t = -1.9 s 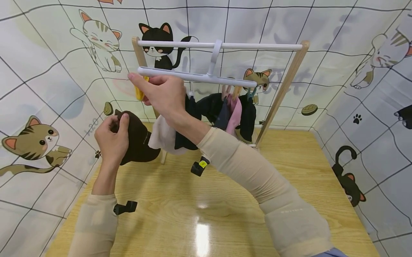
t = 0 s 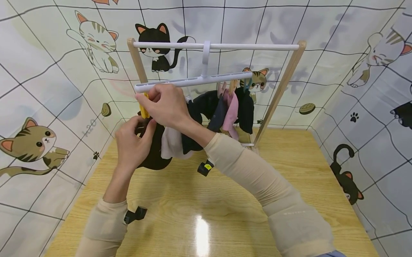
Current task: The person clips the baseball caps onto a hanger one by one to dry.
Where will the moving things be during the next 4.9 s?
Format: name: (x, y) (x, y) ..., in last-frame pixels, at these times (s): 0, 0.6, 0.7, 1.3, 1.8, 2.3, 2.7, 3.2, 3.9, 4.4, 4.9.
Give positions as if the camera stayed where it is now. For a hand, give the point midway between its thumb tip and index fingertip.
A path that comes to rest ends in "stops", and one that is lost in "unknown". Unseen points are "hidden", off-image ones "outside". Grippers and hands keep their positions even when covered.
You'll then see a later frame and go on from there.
dark brown baseball cap: (153, 146) (154, 147) (154, 147) (154, 146) (154, 147) (155, 147) (156, 144) (159, 138) (161, 135) (159, 136) (170, 135)
white clip hanger with caps: (195, 81) (195, 81) (195, 81) (193, 81) (192, 81) (193, 81) (196, 81) (198, 79) (200, 77) (200, 77) (210, 78)
left hand: (154, 123) (154, 122) (153, 121) (153, 120) (153, 121) (153, 122) (155, 120) (159, 119) (160, 113) (160, 113) (173, 117)
right hand: (145, 100) (147, 100) (148, 99) (148, 100) (148, 103) (149, 108) (157, 107) (182, 119) (208, 133) (223, 138) (232, 141)

